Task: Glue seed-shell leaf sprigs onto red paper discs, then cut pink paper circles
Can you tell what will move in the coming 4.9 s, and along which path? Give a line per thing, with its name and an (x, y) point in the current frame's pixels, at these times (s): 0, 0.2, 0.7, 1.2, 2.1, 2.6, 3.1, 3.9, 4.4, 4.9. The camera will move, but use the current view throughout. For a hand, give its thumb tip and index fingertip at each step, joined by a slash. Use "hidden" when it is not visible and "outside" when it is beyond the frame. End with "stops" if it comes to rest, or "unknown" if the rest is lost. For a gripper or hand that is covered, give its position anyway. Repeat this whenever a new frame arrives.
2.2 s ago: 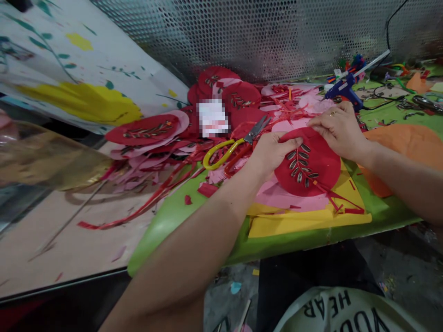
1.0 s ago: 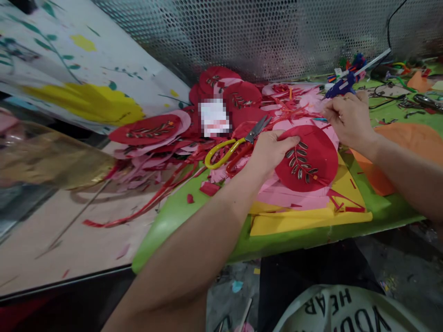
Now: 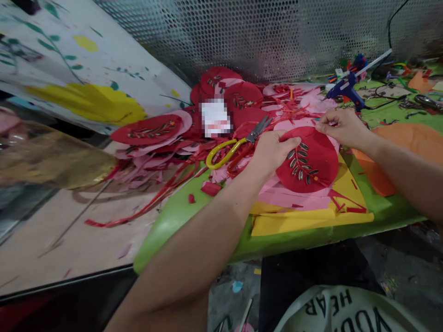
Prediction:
red paper disc with seed-shell leaf sprig: (307, 160) (306, 160) (305, 161) (305, 160) (300, 148) (299, 147) (280, 127) (294, 110) (298, 115) (295, 116)
left hand: (301, 140)/(298, 144) (302, 141)/(297, 144) (301, 142)/(297, 144) (301, 140)/(297, 143) (293, 130)/(289, 136) (293, 128)/(289, 133) (266, 109)/(260, 114) (295, 120)/(291, 118) (302, 125)/(297, 120) (299, 126)/(295, 124)
right hand: (312, 126)/(318, 131) (313, 121)/(318, 128) (320, 115)/(326, 124) (314, 126)/(314, 138) (313, 135)/(315, 135) (304, 152)/(306, 156) (313, 118)/(321, 110) (311, 112)/(311, 122) (305, 126)/(313, 134) (322, 108)/(319, 100)

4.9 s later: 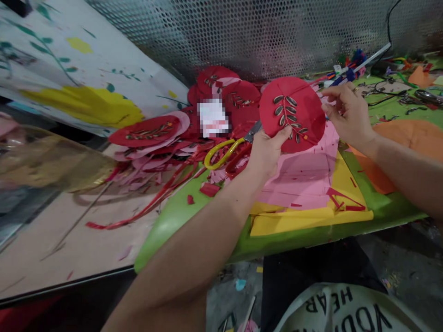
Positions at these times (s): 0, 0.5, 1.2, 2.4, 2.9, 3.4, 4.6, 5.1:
red paper disc with seed-shell leaf sprig: (292, 114) (308, 128) (304, 127) (297, 119) (305, 127) (303, 125) (304, 132) (301, 131)
left hand: (296, 125)/(293, 122) (309, 134)/(303, 139) (303, 129)/(300, 131) (296, 125)/(294, 126) (302, 130)/(303, 131) (294, 132)/(297, 140) (292, 137)/(295, 147) (290, 135)/(296, 146)
right hand: (320, 106)/(317, 98) (308, 118)/(307, 120) (312, 131)/(305, 135) (309, 127)/(311, 131) (311, 135)/(313, 137) (312, 136)/(319, 143) (319, 143)/(320, 145) (318, 139)/(318, 142)

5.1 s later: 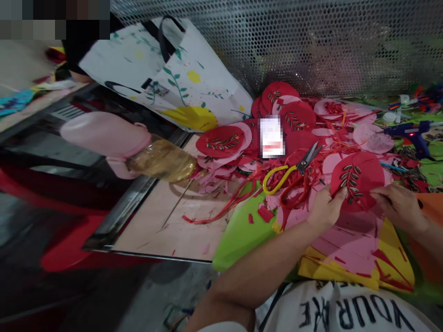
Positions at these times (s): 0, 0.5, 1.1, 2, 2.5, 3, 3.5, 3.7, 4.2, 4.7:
red paper disc with seed-shell leaf sprig: (357, 182) (341, 170) (361, 180) (369, 186) (368, 187) (366, 190) (371, 189) (371, 188) (370, 195) (364, 187)
left hand: (348, 188)/(349, 196) (339, 174)/(332, 170) (368, 195)/(362, 186) (364, 191)/(362, 181) (368, 197)/(366, 183) (367, 194)/(366, 192) (373, 204)/(368, 194) (371, 203)/(365, 194) (374, 202)/(365, 198) (360, 186)/(357, 189)
right hand: (372, 195)/(371, 196) (392, 175)/(386, 175) (358, 185)/(361, 180) outside (376, 173)/(370, 164) (360, 199)/(353, 191) (366, 182)/(368, 175) (368, 177)/(368, 176) (369, 180)/(366, 176) (367, 193)/(361, 187)

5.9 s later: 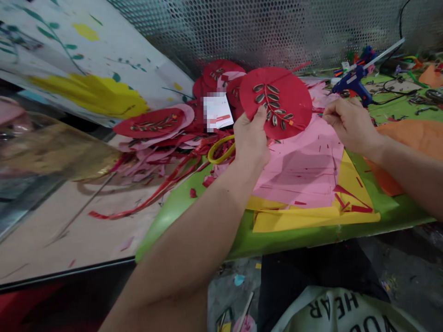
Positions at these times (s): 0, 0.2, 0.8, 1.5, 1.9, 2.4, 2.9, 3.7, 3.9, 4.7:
red paper disc with seed-shell leaf sprig: (276, 102) (285, 107) (302, 108) (301, 106) (301, 105) (289, 99) (305, 113) (293, 109) (294, 110) (314, 145)
left hand: (267, 102)/(265, 104) (276, 107)/(274, 108) (294, 112)/(295, 112) unknown
right hand: (323, 114)/(320, 119) (320, 116)/(316, 120) (309, 132)/(308, 127) (339, 85)/(336, 107) (314, 119)/(324, 124) (332, 98)/(337, 110) unknown

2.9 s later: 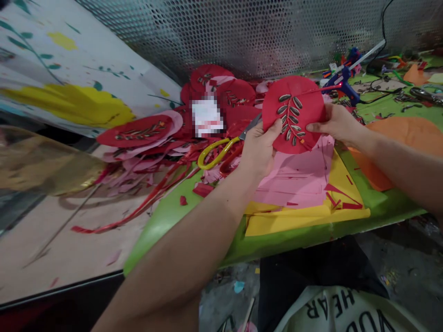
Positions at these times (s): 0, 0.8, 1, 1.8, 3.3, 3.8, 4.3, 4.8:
red paper disc with seed-shell leaf sprig: (293, 114) (281, 111) (283, 112) (304, 146) (319, 93) (324, 97) (325, 111) (323, 115)
scissors with yellow and red handles: (227, 149) (227, 149) (227, 149) (227, 149) hidden (224, 119) (261, 126) (270, 128)
left hand: (284, 118)/(287, 115) (268, 114)/(266, 114) (270, 114)/(268, 113) (298, 131)/(292, 131) unknown

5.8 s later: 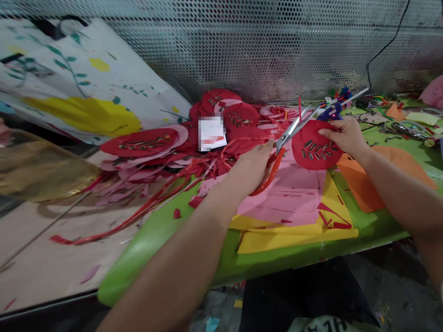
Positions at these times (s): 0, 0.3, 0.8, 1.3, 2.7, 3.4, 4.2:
red paper disc with seed-shell leaf sprig: (316, 145) (316, 144) (315, 146) (315, 146) (288, 152) (280, 146) (283, 144)
scissors with yellow and red handles: (276, 150) (276, 150) (276, 150) (271, 149) (216, 169) stops
left hand: (267, 161)/(274, 145) (267, 160)/(272, 141) (263, 159)/(271, 143) (262, 157)/(267, 144) (282, 146)/(279, 142) (271, 138)/(267, 139) (273, 138)/(271, 136)
right hand: (317, 131)/(323, 138) (316, 131)/(325, 136) (314, 133)/(324, 139) (315, 133)/(326, 140) (303, 136)/(311, 143) (296, 149)/(311, 157) (294, 153)/(301, 158)

